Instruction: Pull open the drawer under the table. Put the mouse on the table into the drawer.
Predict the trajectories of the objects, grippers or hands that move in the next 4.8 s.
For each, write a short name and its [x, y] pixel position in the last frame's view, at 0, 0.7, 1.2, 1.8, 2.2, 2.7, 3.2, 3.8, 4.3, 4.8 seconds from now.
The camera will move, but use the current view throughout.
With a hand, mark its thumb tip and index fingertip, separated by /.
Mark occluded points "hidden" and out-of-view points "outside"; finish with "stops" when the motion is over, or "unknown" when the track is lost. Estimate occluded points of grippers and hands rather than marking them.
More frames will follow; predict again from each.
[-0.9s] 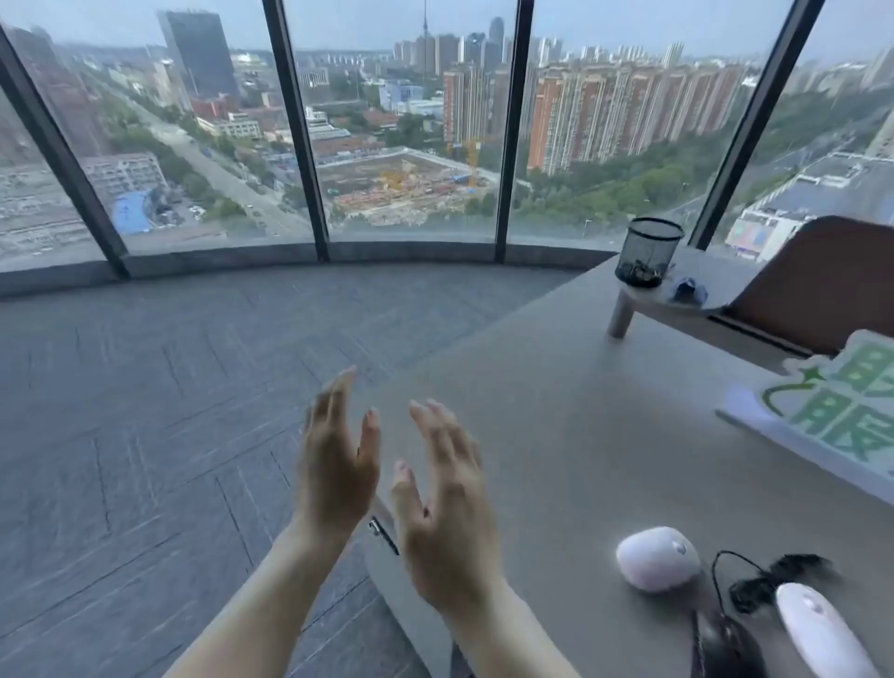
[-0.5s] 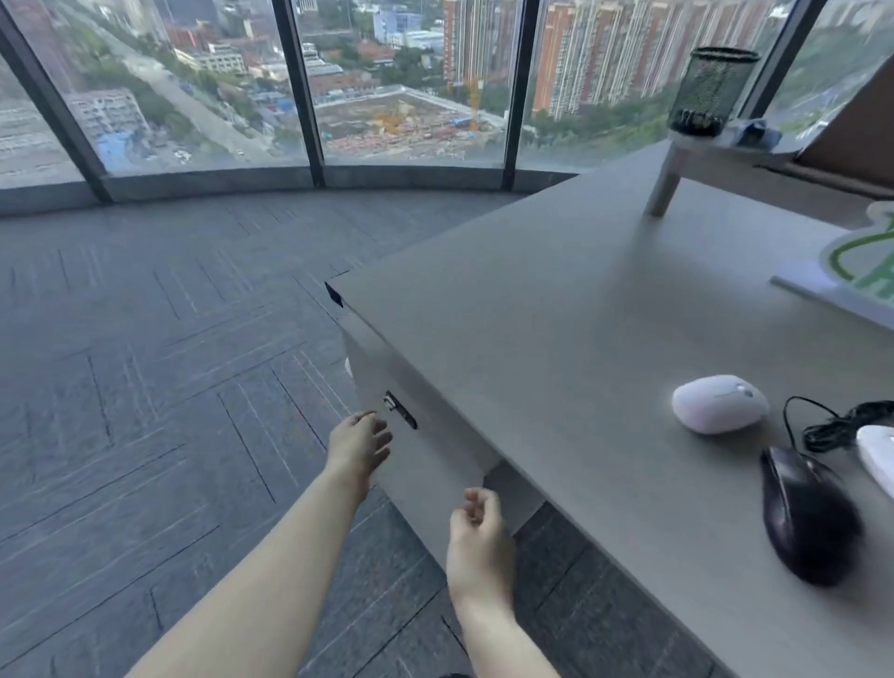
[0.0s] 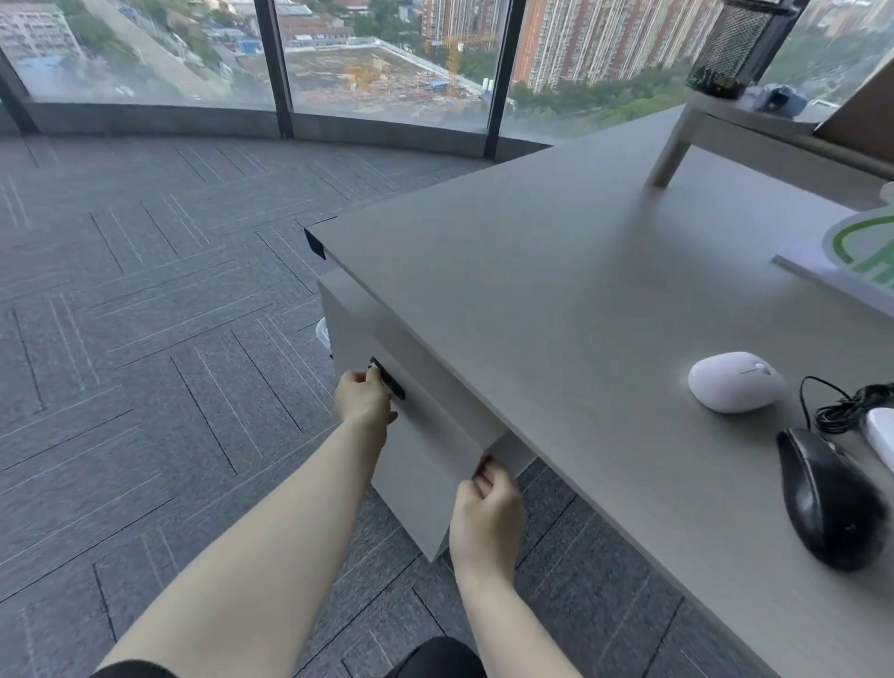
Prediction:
gray drawer: [401, 391] [329, 447] [278, 491] [278, 475] stops
rounded white wireless mouse: [735, 382] [735, 382] [735, 382] [735, 382] [753, 379] [599, 296] [221, 425] [249, 480] [247, 503] [247, 503]
black wired mouse: [833, 498] [833, 498] [833, 498] [833, 498] [823, 468] outside [356, 393] [320, 479] [329, 487] [329, 487]
slim white wireless mouse: [883, 435] [883, 435] [883, 435] [883, 435] [883, 435] [883, 435] [883, 435] [883, 435] [883, 435] outside
left hand: [373, 368]/[380, 376] [213, 467]/[226, 466] [76, 551]/[108, 544] [595, 399]/[593, 362] [761, 409]/[749, 345] [627, 321]/[580, 262] [243, 434]/[206, 407] [269, 482]/[235, 475] [490, 372]/[491, 344] outside
right hand: [468, 487]/[470, 456] [289, 633]/[304, 637] outside [803, 499]/[823, 456] [804, 473]/[860, 421] outside [348, 416]/[364, 344] [320, 500]/[334, 443] [587, 402]/[568, 382] outside

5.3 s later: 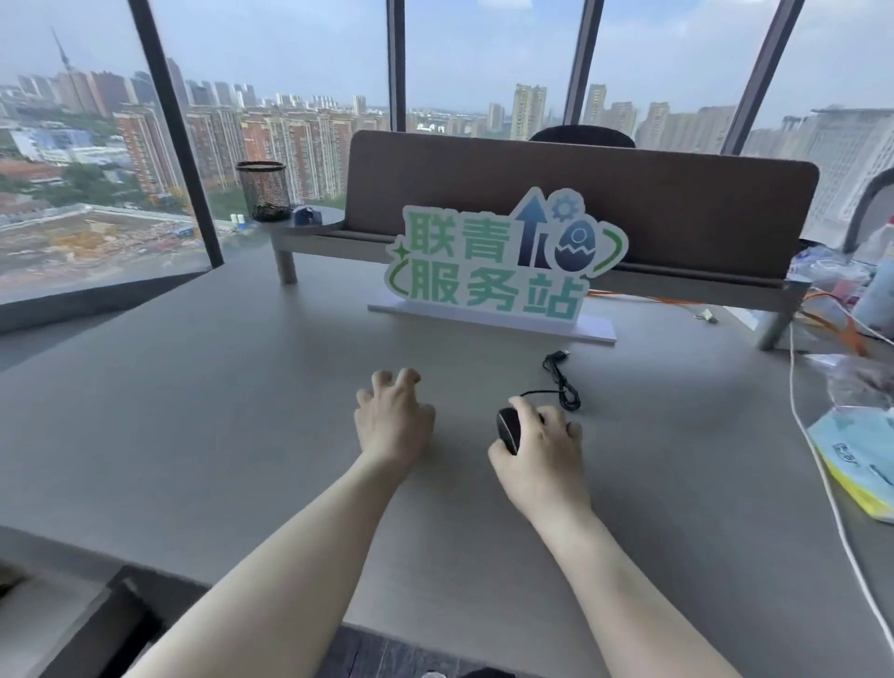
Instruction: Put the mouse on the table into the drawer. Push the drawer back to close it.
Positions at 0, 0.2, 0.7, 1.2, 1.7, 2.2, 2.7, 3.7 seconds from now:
gray drawer: [49, 629] [49, 629] [49, 629] [49, 629] [49, 629] [49, 629] outside outside
slim white wireless mouse: [225, 477] [99, 523] outside outside outside outside stops
black wired mouse: [514, 432] [420, 381] outside outside [14, 661] outside outside hidden
left hand: [418, 408]/[416, 378] [304, 409]/[296, 364] outside outside outside outside outside outside
right hand: [502, 440]/[514, 401] [396, 395]/[411, 348] outside outside outside outside outside outside/[106, 630]

